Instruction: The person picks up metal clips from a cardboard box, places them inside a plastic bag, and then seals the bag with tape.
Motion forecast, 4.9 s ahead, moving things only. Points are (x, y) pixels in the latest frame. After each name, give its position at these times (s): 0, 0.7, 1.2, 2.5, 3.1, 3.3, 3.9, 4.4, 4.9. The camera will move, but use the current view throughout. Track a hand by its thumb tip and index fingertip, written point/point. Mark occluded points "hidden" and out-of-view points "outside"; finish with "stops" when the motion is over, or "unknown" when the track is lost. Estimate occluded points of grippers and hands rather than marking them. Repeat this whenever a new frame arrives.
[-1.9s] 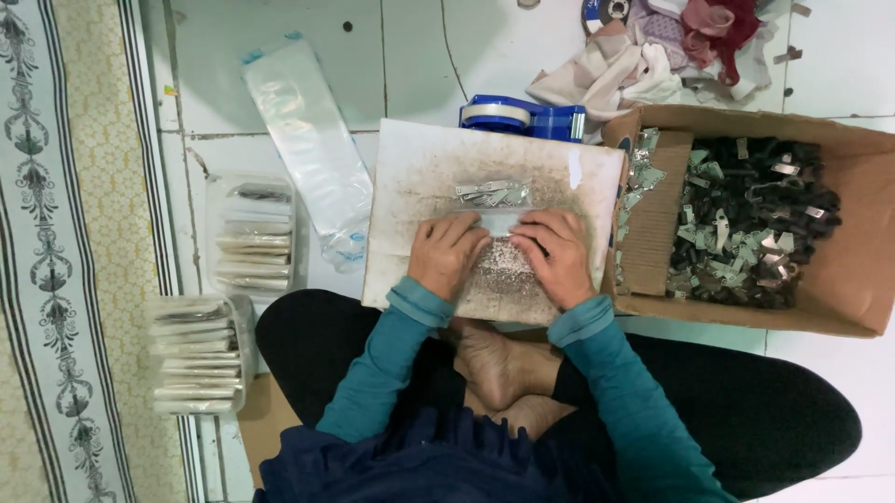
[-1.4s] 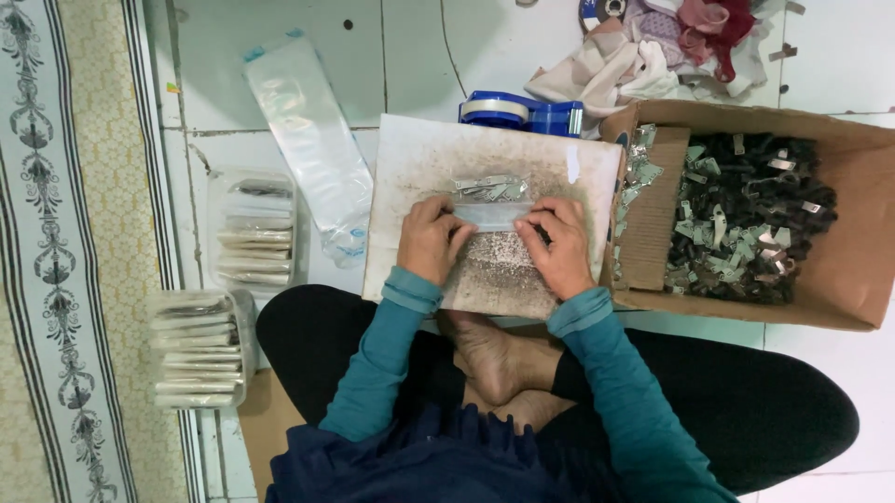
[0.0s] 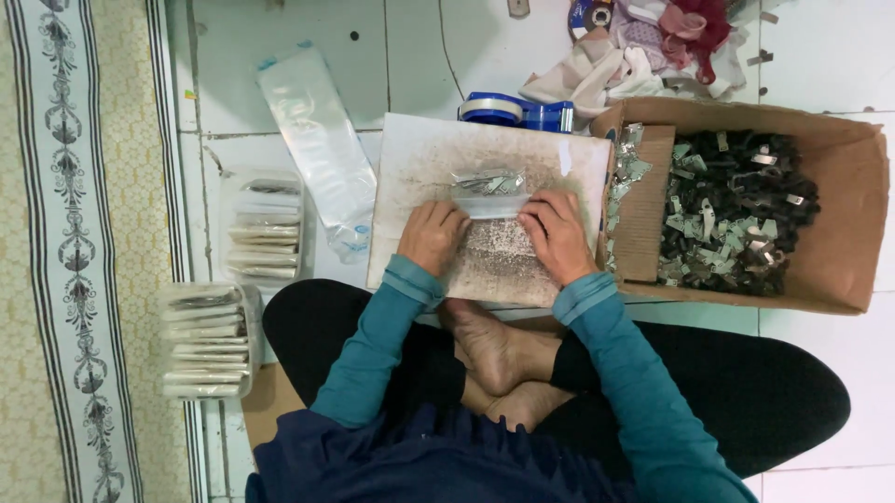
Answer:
left hand: (471, 217)/(463, 215) (456, 209)/(448, 203) (471, 214)/(470, 209) (470, 208)/(475, 203) (477, 209)/(472, 201) (477, 206)/(469, 201) (461, 205)/(476, 203) stops
right hand: (520, 213)/(522, 210) (519, 207)/(519, 197) (516, 212)/(515, 206) (515, 204)/(510, 196) (508, 204)/(513, 196) (515, 198)/(520, 196) (516, 184)/(526, 186) (514, 185)/(527, 185) (550, 112)/(547, 107)

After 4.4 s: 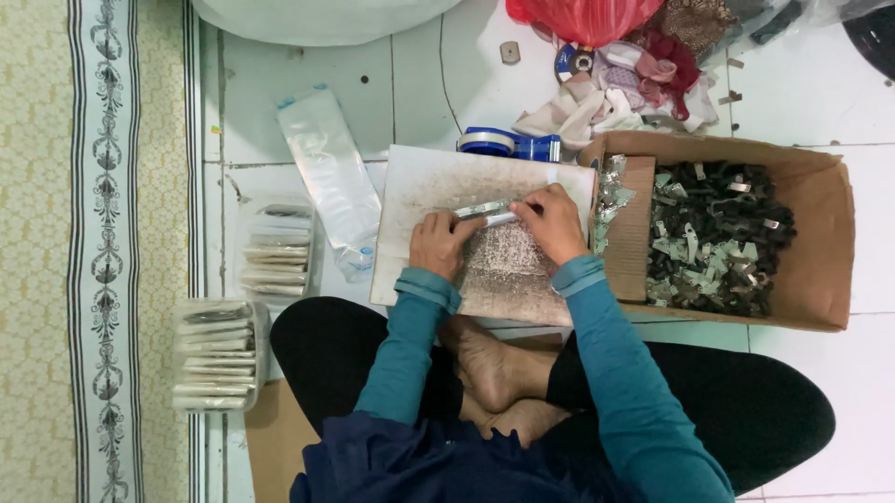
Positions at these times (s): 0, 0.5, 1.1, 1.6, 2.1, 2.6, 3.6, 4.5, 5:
strip of clear tape: hidden hidden hidden (549, 135) (568, 135) (566, 136) (566, 133) (536, 148) (471, 195)
left hand: (462, 222)/(484, 218) (462, 225)/(481, 221) (462, 223)/(476, 223) (461, 224)/(476, 223) (462, 222)/(477, 221) (464, 220)/(479, 220) (461, 222)/(476, 222) (462, 216)/(474, 217) (462, 215)/(464, 222)
right hand: (513, 206)/(525, 207) (544, 142)/(542, 139) (542, 143)/(547, 142) (547, 143)/(542, 121) (583, 139)/(581, 116) (573, 140)/(575, 119) (576, 132)/(573, 124) (539, 177)/(533, 128) (496, 209)/(468, 180)

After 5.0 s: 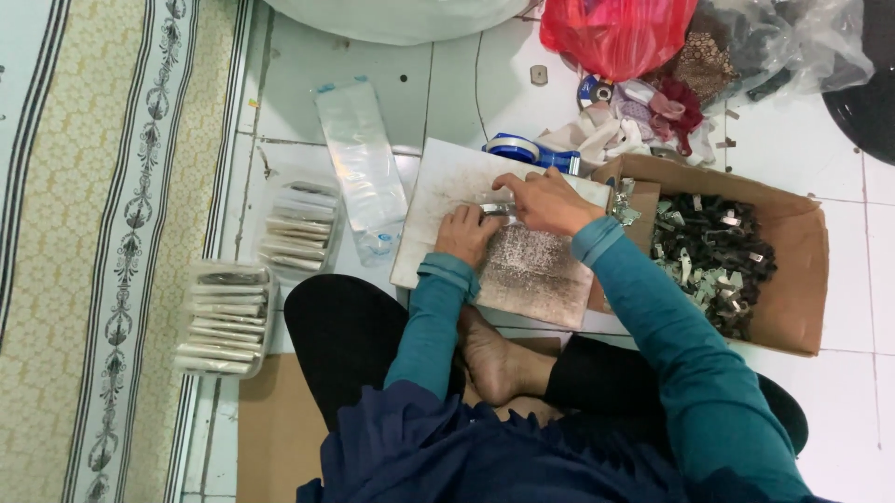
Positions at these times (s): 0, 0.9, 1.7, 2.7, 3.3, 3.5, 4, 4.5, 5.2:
clear plastic bag of metal clips: (498, 212) (494, 210) (495, 204) (332, 195) (341, 191) (356, 193) (318, 194) stops
left hand: (490, 216)/(491, 224) (486, 217)/(498, 220) (490, 211)/(499, 214) (323, 204)/(333, 182) (335, 203)/(341, 188) (348, 200)/(352, 178) (492, 213)/(509, 198) (625, 255)/(645, 243) (625, 234)/(605, 220)
right hand: (524, 214)/(501, 185) (516, 215)/(498, 180) (518, 211)/(509, 170) (357, 185)/(351, 184) (353, 193)/(357, 189) (360, 191)/(359, 178) (521, 207)/(517, 193) (663, 273)/(662, 262) (597, 251)/(599, 234)

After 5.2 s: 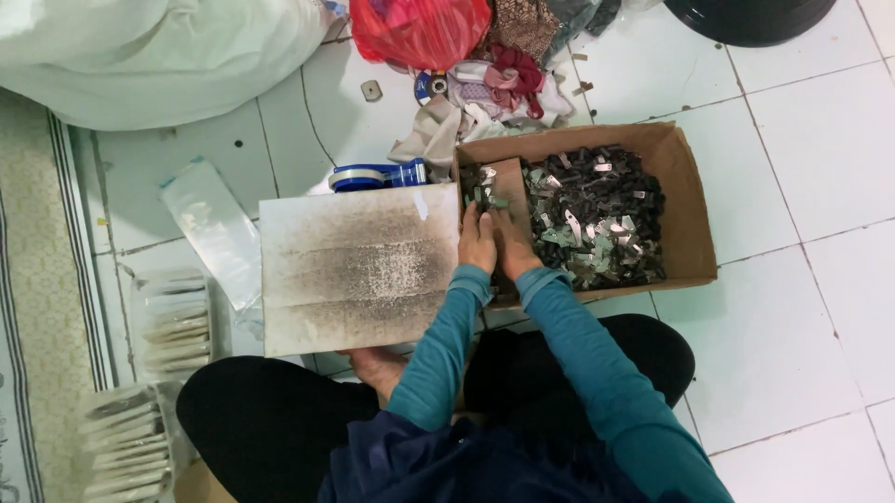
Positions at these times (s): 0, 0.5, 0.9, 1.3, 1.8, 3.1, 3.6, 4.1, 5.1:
handful of metal clips: hidden (509, 234) (506, 231) (497, 229) (498, 228) (407, 245) (361, 250) (356, 236) (356, 236)
left hand: (484, 210)/(471, 200) (478, 217)/(486, 207) (480, 220)/(490, 209) (484, 214)/(501, 207) (479, 212)/(500, 203) (386, 235)/(400, 218) (339, 231)/(351, 209) (516, 227)/(517, 223) (499, 238)/(500, 237)
right hand: (487, 229)/(486, 211) (531, 238)/(525, 220) (523, 230)/(517, 218) (517, 223)/(510, 211) (534, 202)/(526, 192) (425, 238)/(419, 229) (408, 227)/(401, 218) (524, 216)/(520, 204) (513, 230)/(511, 221)

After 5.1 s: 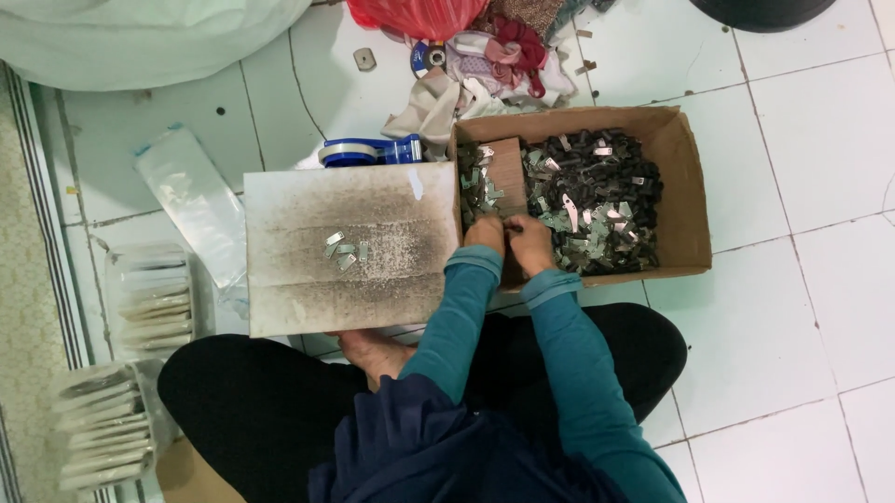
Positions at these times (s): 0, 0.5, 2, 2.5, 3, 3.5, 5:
handful of metal clips: hidden (497, 201) (511, 211) (515, 199) (512, 199) (506, 206) (357, 256)
left hand: (491, 236)/(492, 235) (497, 201)/(507, 188) (491, 204)/(496, 170) (481, 174)/(498, 172) (479, 173)/(498, 173) (463, 173)/(493, 170) (501, 236)/(499, 228)
right hand: (507, 231)/(505, 221) (494, 256)/(490, 243) (528, 206)/(530, 181) (534, 207)/(535, 178) (533, 198)/(538, 176) (534, 194)/(534, 179) (515, 223)/(515, 205)

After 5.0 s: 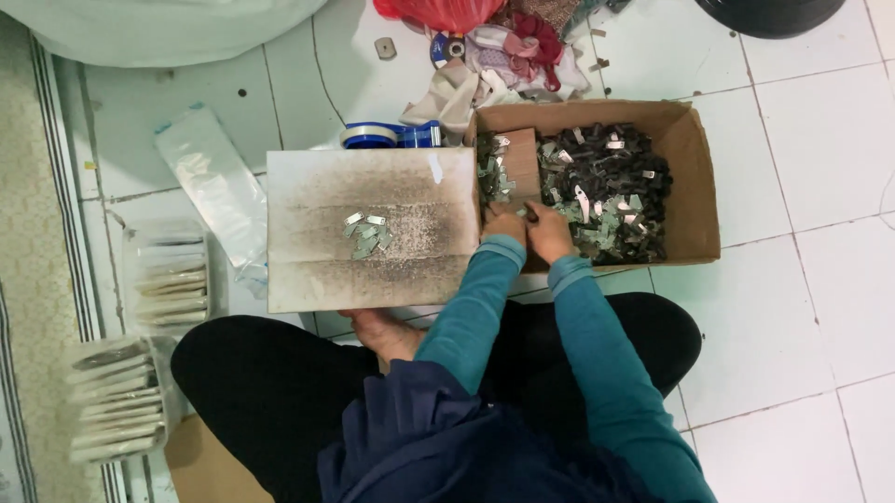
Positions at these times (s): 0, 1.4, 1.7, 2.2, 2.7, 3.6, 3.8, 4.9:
handful of metal clips: hidden (522, 206) (528, 204) (519, 191) (523, 188) (524, 190) (522, 189) (528, 194)
left hand: (511, 231)/(508, 223) (524, 210)/(529, 193) (521, 206)/(525, 194) (516, 199)/(520, 177) (510, 189)/(515, 176) (518, 196)/(509, 172) (519, 198)/(511, 172) (523, 197)/(520, 173)
right hand: (525, 219)/(525, 202) (529, 212)/(531, 197) (539, 202)/(550, 180) (509, 222)/(519, 196) (506, 236)/(510, 235) (533, 194)/(538, 180) (533, 193)/(536, 183) (541, 188)/(540, 183)

